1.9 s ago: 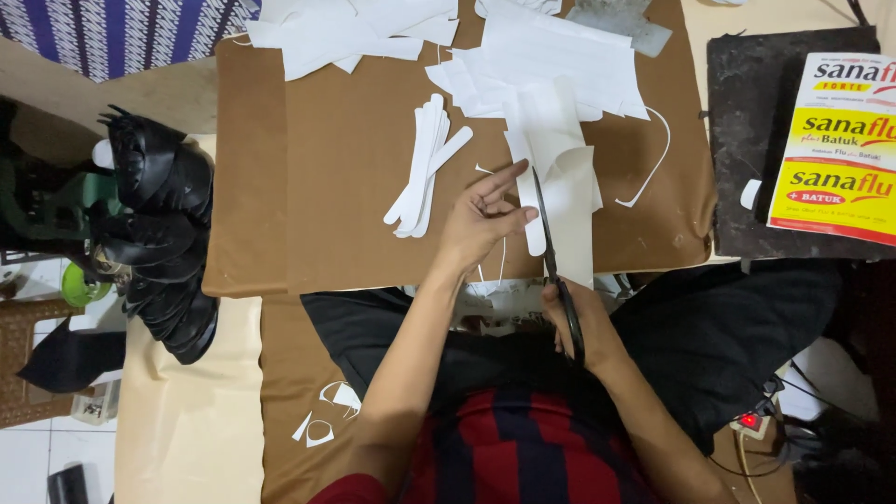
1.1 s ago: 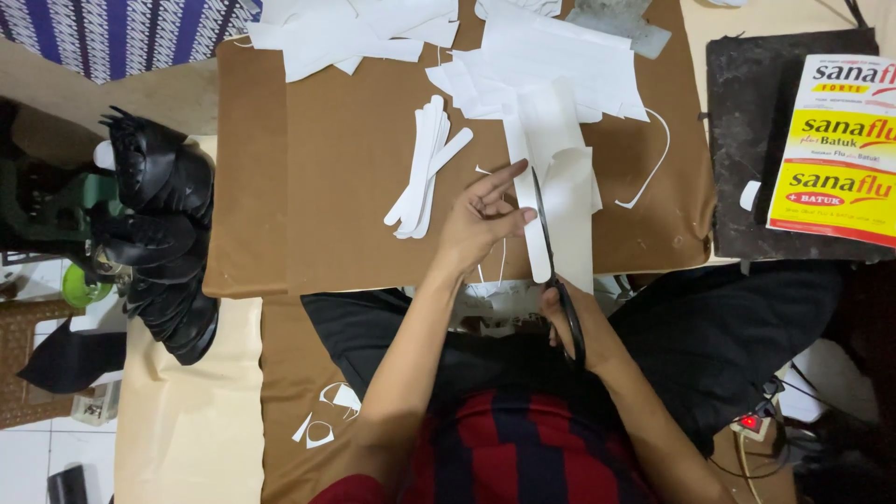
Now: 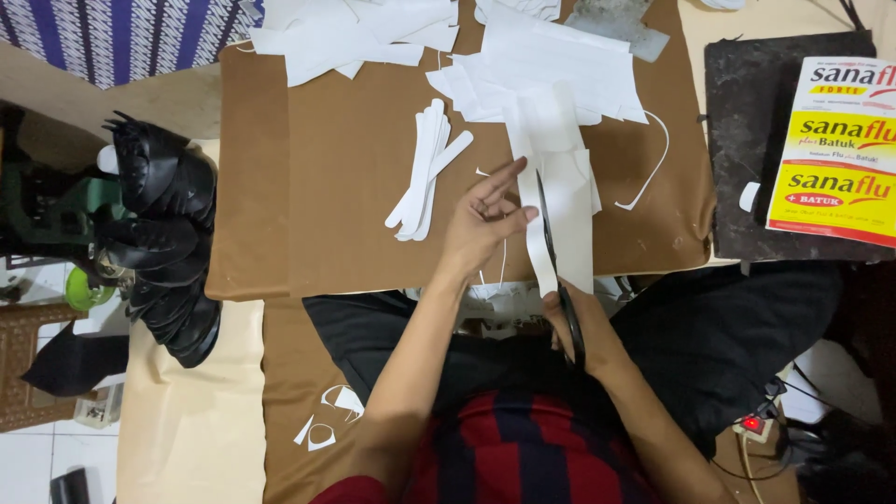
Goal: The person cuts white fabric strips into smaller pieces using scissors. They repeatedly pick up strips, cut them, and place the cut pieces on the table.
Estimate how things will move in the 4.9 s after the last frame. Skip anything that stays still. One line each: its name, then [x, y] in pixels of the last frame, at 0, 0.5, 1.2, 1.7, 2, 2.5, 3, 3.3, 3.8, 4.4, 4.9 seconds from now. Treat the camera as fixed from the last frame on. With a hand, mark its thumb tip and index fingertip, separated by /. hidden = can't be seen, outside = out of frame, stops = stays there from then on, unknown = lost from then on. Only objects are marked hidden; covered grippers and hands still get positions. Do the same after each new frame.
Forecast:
black scissors: [554, 269] [553, 267] [557, 258] [558, 260] [561, 253] [556, 252] [557, 248] [556, 249] [557, 249] [571, 253] [568, 221]
narrow white fabric strip: [536, 228] [536, 232] [543, 252] [537, 242] [543, 253] [529, 241] [515, 234] [501, 240] [489, 238] [475, 225] [444, 190]
left hand: [539, 213]/[521, 164] [538, 217]/[522, 168] [545, 238]/[532, 190] [541, 226]/[530, 183] [548, 246]/[542, 199] [547, 207]/[540, 216] [539, 192]/[538, 203] [537, 188]/[535, 199] [545, 199]/[543, 202] [533, 202]/[526, 206] [452, 168]/[446, 147]
right hand: [544, 289]/[539, 302] [544, 281]/[541, 290] [547, 272]/[550, 303] [550, 275]/[550, 314] [559, 269]/[548, 301] [555, 272]/[541, 295] [561, 266]/[547, 299] [559, 268]/[550, 309] [567, 268]/[543, 306] [575, 262]/[575, 306] [568, 245]/[587, 262]

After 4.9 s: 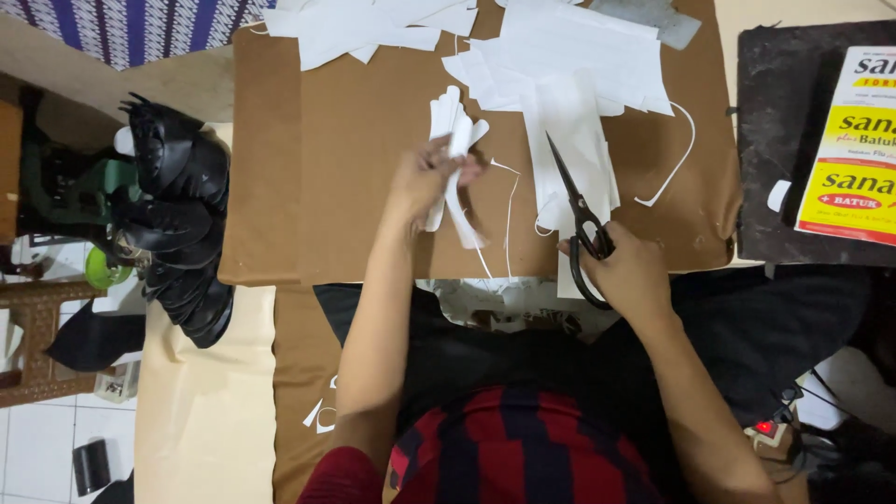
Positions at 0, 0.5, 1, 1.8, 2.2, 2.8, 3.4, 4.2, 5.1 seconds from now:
black scissors: [581, 217] [599, 220] [637, 218] [707, 225] [578, 299] [573, 294] [574, 303] [615, 247] [572, 302]
white fabric sheet: [580, 213] [580, 213] [582, 213] [531, 141] [518, 169] [513, 180] [516, 181] [543, 284] [549, 175]
narrow white fabric strip: [455, 182] [437, 152] hidden hidden hidden hidden hidden hidden hidden
left hand: [463, 160]/[458, 138] [449, 137]/[425, 139] [559, 185]/[546, 164] [503, 146]/[507, 149] [556, 191]/[536, 184] [549, 220]/[542, 207] [534, 222]/[514, 194] [511, 169]/[508, 144] [543, 209]/[535, 161]
right hand: [580, 242]/[599, 260] [577, 235]/[603, 248] [587, 252]/[634, 253] [663, 234]/[698, 239] [561, 318]/[559, 315] [561, 312]/[567, 336] [556, 325]/[558, 336] [577, 278]/[580, 259] [560, 324]/[553, 322]

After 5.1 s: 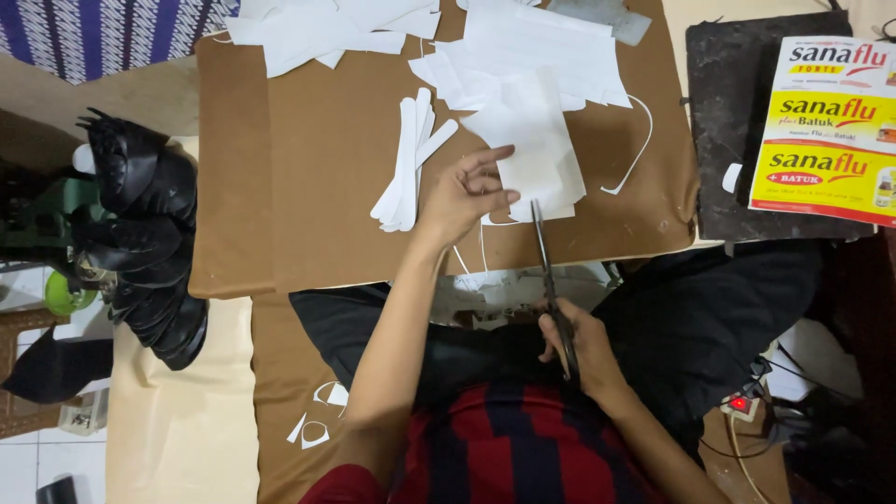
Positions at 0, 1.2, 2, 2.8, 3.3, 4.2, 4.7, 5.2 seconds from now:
white fabric sheet: [515, 157] [522, 169] [523, 173] [525, 180] [526, 182] [530, 189] [537, 197] [537, 198]
left hand: [516, 201]/[506, 155] [527, 230]/[517, 189] stops
right hand: [540, 313]/[533, 313] [536, 293]/[540, 330] [534, 291]/[539, 336] [530, 286]/[540, 337] [524, 289]/[538, 334] [528, 288]/[542, 337] [532, 276]/[538, 324] [528, 277]/[538, 325]

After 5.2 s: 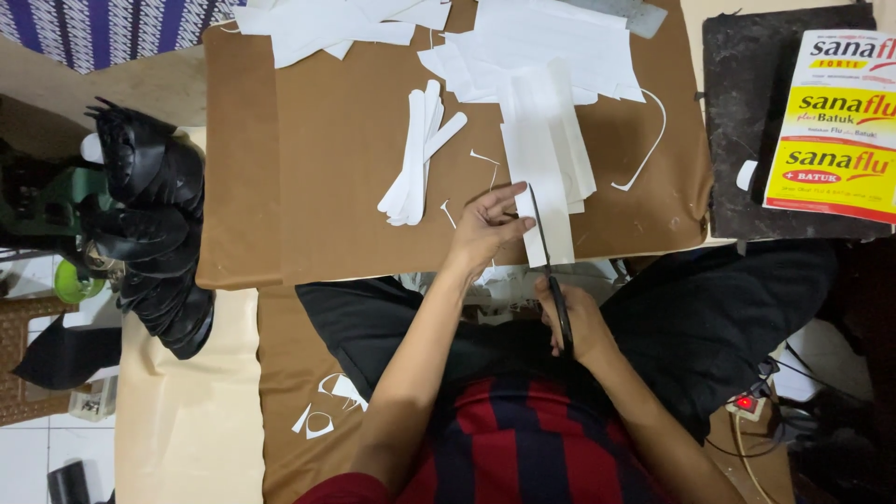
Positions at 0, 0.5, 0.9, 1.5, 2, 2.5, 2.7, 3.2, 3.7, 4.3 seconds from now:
black scissors: [549, 272] [548, 262] [547, 260] [544, 251] [543, 247] [544, 235] [544, 231] [546, 231] [551, 217] [553, 216]
white fabric sheet: [545, 193] [547, 198] [547, 198] [546, 198] [548, 198] [554, 199] [555, 199] [557, 201] [563, 204] [565, 204]
left hand: [534, 223]/[521, 184] [532, 212]/[520, 174] [532, 209]/[520, 174] [529, 199]/[515, 164] [531, 199]/[518, 163] [531, 190]/[515, 150] [532, 191]/[515, 152] [533, 189]/[518, 146] [536, 206]/[523, 161] [536, 175]/[530, 185]
right hand: [534, 273]/[543, 322] [538, 260]/[542, 310] [535, 257]/[542, 307] [531, 253]/[537, 296] [530, 246]/[538, 294] [535, 238]/[536, 278] [534, 236]/[535, 279] [536, 237]/[540, 284] [555, 224]/[545, 278] [555, 234]/[537, 274]

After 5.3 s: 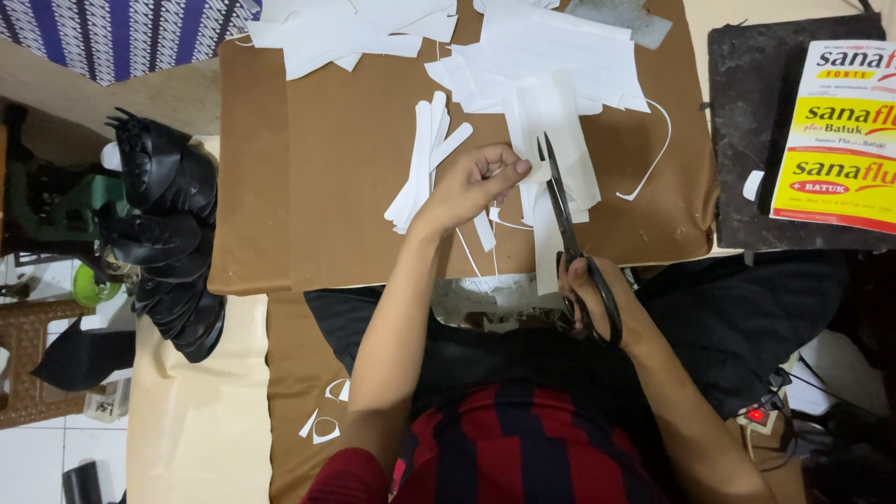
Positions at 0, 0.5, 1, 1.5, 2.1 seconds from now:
black scissors: [567, 235] [564, 238] [558, 238] [553, 242] [554, 250]
narrow white fabric strip: [483, 207] [509, 163] [507, 166] [515, 159] [519, 149]
left hand: [528, 168]/[520, 183] [539, 169]/[530, 156] [537, 179]/[518, 164] [531, 177]/[512, 156] [532, 183]/[516, 142]
right hand: [573, 256]/[567, 297] [563, 265]/[548, 302] [556, 260]/[545, 296] [557, 262]/[554, 311] [549, 271]/[555, 312]

